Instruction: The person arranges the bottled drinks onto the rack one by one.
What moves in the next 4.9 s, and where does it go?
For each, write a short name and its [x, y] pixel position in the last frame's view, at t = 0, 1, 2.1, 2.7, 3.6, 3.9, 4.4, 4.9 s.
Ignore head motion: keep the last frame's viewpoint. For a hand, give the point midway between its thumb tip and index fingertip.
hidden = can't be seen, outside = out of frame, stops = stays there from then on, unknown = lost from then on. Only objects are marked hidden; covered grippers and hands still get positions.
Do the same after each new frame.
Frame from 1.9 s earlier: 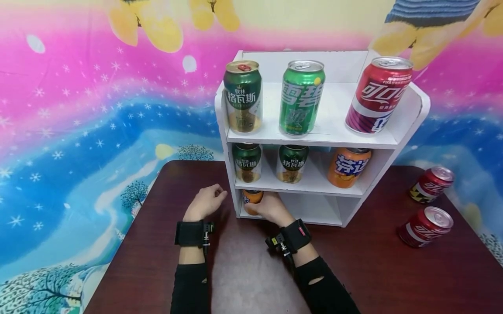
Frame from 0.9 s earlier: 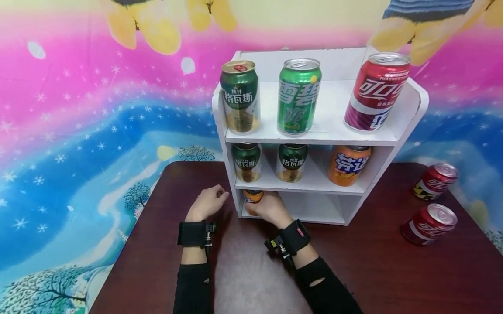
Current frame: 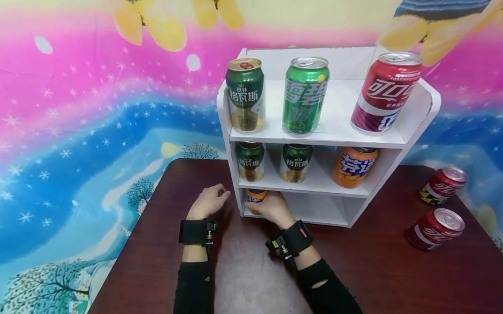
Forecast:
right hand: [254, 194] [254, 196] [254, 199] [268, 204] [347, 236] [380, 237] unknown

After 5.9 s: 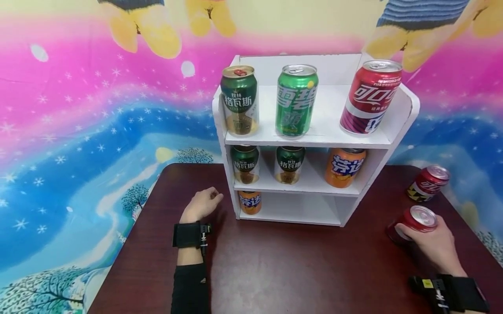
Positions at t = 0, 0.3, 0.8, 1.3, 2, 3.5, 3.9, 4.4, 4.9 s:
red Coca-Cola can: [412, 225] [406, 225] [395, 228] [369, 225] [320, 219] [295, 205] [293, 205] stops
right hand: [419, 221] [410, 221] [395, 223] [366, 222] [319, 216] [295, 199] [292, 198] stops

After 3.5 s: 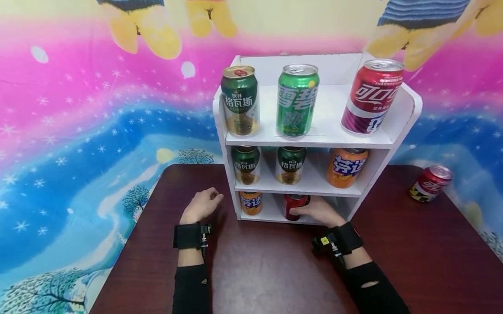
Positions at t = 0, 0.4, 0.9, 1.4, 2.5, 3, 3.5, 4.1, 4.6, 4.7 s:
red Coca-Cola can: [296, 206] [293, 206] [291, 206] [292, 206] [286, 205] [286, 205] stops
right hand: [296, 199] [293, 198] [290, 200] [290, 201] [284, 197] [285, 199] [280, 202] stops

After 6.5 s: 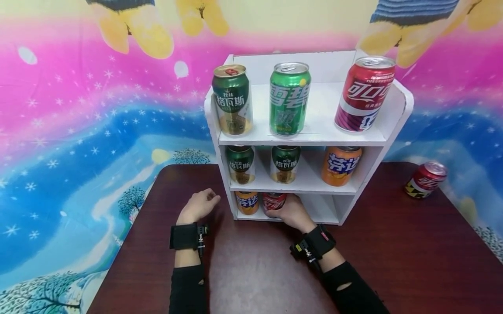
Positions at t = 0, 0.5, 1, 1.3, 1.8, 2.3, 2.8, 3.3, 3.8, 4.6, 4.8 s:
right hand: [274, 201] [274, 201] [276, 201] [276, 201] [275, 201] [280, 199] [288, 206] [313, 235] [352, 248] [418, 191] [434, 183]

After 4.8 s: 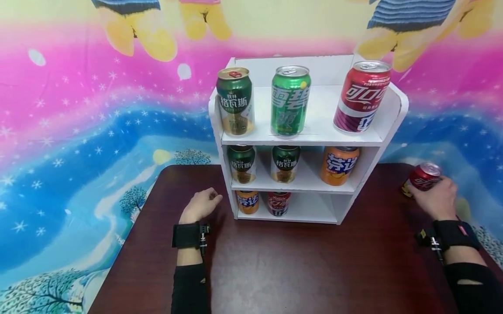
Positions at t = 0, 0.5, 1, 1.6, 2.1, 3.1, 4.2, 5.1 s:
red Coca-Cola can: [420, 180] [422, 180] [421, 179] [413, 184] [407, 193] [373, 222] [322, 218] [318, 204]
right hand: [429, 182] [437, 171] [432, 170] [423, 174] [413, 184] [370, 220] [323, 214] [319, 195]

